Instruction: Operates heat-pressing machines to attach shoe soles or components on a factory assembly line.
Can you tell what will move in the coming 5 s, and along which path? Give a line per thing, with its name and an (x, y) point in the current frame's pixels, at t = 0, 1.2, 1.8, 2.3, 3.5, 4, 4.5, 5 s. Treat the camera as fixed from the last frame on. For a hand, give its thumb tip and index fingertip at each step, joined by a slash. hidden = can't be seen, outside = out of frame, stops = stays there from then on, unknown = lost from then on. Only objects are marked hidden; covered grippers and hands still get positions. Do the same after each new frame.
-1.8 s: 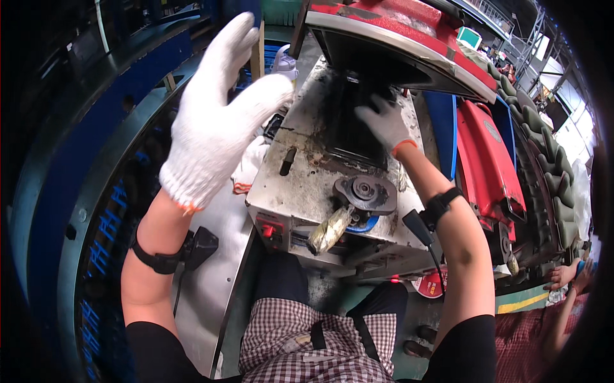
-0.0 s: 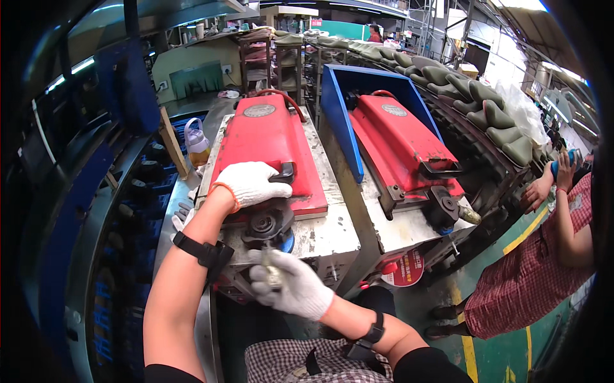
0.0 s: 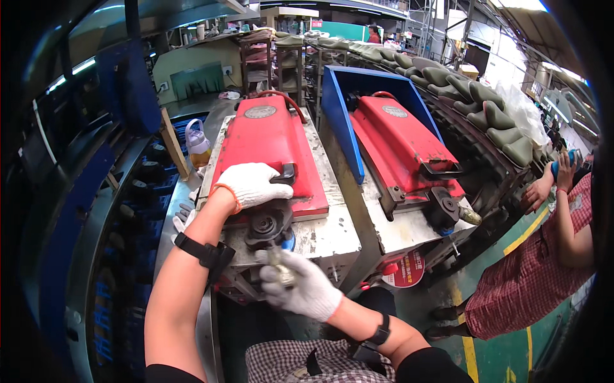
worn red press lid with black handle: (403, 145) (403, 145) (427, 134) (448, 79) (350, 108) stops
tape-wrapped locking lever: (279, 267) (312, 246) stops
tape-wrapped locking lever: (467, 215) (460, 219) (447, 236) stops
black shoe on green last: hidden hidden hidden (394, 154) (138, 296) (111, 294) (115, 298) hidden
black shoe on green last: hidden hidden hidden hidden (108, 364) (108, 364) (106, 367) (148, 364)
left hand: (291, 194)/(273, 191) (302, 158)/(296, 142) (423, 170)/(422, 148) (440, 78)/(429, 70) (133, 294)/(122, 293) (116, 300)/(101, 300) (105, 349)/(114, 380) (137, 378)/(135, 356)
right hand: (284, 252)/(260, 254) (458, 203)/(460, 200) (452, 216)/(453, 200) (400, 169)/(409, 145) (295, 234)/(283, 217) (301, 232)/(290, 216) (302, 229)/(292, 214) (290, 242)/(279, 227)

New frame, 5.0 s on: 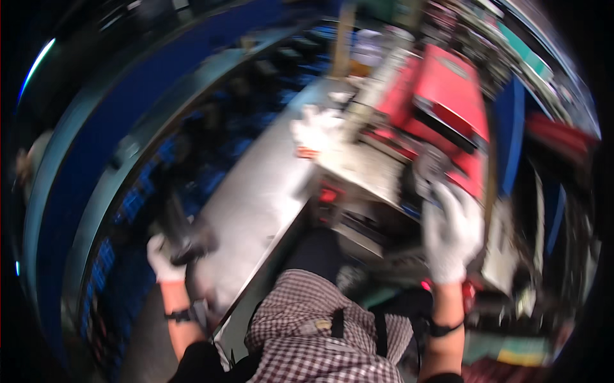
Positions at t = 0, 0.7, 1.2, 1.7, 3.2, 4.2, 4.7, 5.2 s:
worn red press lid with black handle: (561, 139) (561, 139) (577, 156) (570, 179) (564, 175) (531, 190) stops
black shoe on green last: (182, 230) (537, 250) (528, 195) (533, 210) (538, 213) hidden hidden hidden
left hand: (158, 237)/(172, 213) (553, 256)/(539, 154) unknown
right hand: (437, 206)/(442, 187) (557, 281)/(548, 236) (528, 192)/(539, 181) (533, 227)/(542, 213) (535, 244)/(546, 228) (547, 267)/(557, 256) (546, 245)/(547, 241) (547, 246)/(548, 242)

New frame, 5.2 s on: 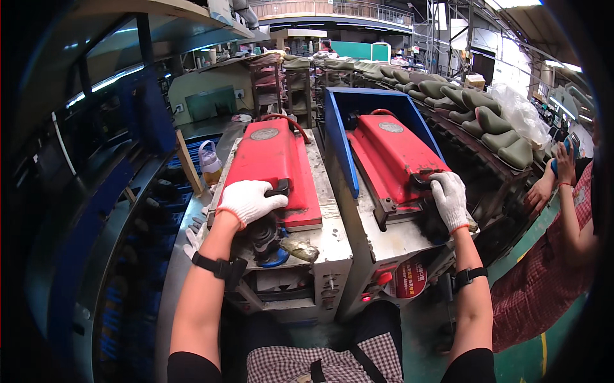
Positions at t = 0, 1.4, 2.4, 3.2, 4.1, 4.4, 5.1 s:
left hand: (285, 202)/(268, 200) (289, 200)/(267, 199) (288, 201)/(267, 197) (289, 201)/(268, 197) (276, 193)/(256, 193) stops

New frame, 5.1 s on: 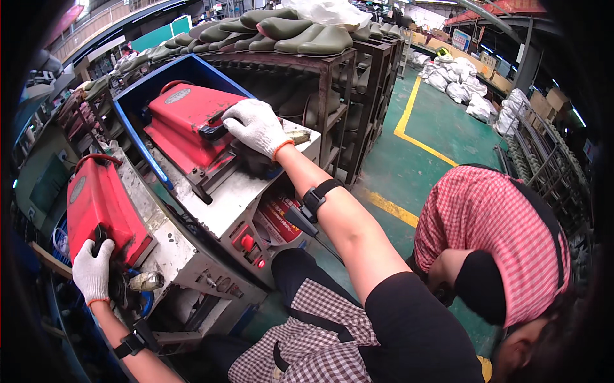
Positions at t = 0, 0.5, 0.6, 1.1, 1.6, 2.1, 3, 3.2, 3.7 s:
red press lid with black handle: (102, 211) (102, 211) (102, 211) (102, 211) (102, 211) (102, 211) (100, 212) (87, 203) (67, 181)
tape-wrapped locking lever: (145, 282) (145, 282) (145, 282) (145, 282) (145, 282) (137, 282) (130, 334) stops
left hand: (107, 242)/(97, 253) (103, 240)/(93, 248) (102, 240)/(92, 245) (97, 238)/(88, 245) (104, 241)/(94, 248) (107, 243)/(101, 251) (84, 231)/(80, 238) (53, 207)/(46, 192) (61, 245)/(34, 214)
right hand: (227, 122)/(227, 121) (225, 123)/(225, 121) (225, 123)/(224, 120) (223, 122)/(224, 120) (227, 122)/(227, 121) (144, 280)/(132, 259) (144, 331)/(129, 320) (123, 275)/(117, 268) (100, 270)/(93, 234)

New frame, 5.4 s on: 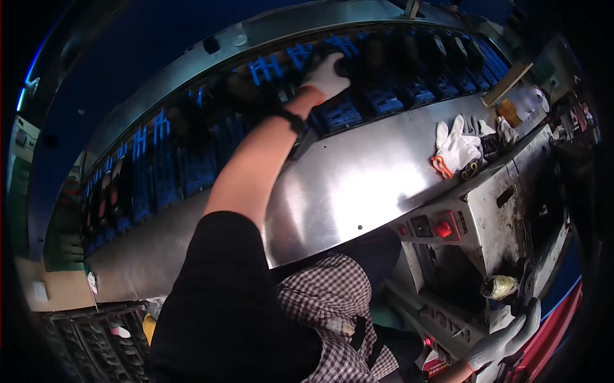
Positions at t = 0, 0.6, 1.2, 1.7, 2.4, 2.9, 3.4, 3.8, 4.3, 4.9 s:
red press lid with black handle: hidden hidden hidden hidden hidden hidden hidden hidden (565, 239) (558, 227)
tape-wrapped locking lever: (500, 286) (500, 286) (500, 286) (500, 286) (500, 286) (500, 286) (500, 286) (500, 286) (500, 286) (497, 317)
black shoe on green last: (349, 69) (327, 67) hidden hidden hidden hidden hidden hidden hidden hidden
black shoe on green last: (245, 91) (245, 91) hidden hidden (440, 172) (536, 284) (556, 229) (552, 215) hidden hidden
left hand: (347, 81)/(342, 55) (316, 78)/(288, 48) (248, 70)/(226, 88) (254, 65)/(250, 64) (409, 188)/(460, 166) (528, 306)/(530, 268) unknown
right hand: (527, 318)/(540, 302) (516, 297)/(525, 285) (504, 292)/(516, 286) (505, 287)/(517, 282) (484, 293)/(510, 228) (554, 320)/(552, 266) (572, 232)/(563, 221) (542, 201)/(556, 204) (478, 325)/(485, 317) (500, 325)/(503, 299)

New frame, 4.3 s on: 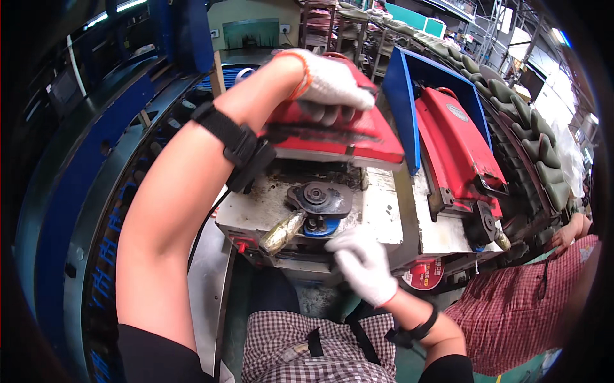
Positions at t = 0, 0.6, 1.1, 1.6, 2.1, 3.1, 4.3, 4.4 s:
tape-wrapped locking lever: (282, 233) (331, 238) (352, 224) stops
left hand: (371, 105)/(339, 117) (348, 164)/(323, 164) (346, 161)/(324, 156) (342, 160)/(323, 152) (340, 159)/(319, 153) (334, 156)/(318, 151) (337, 158)/(320, 150) (341, 158)/(324, 150)
right hand: (339, 254)/(333, 246) (350, 233)/(319, 224) unknown

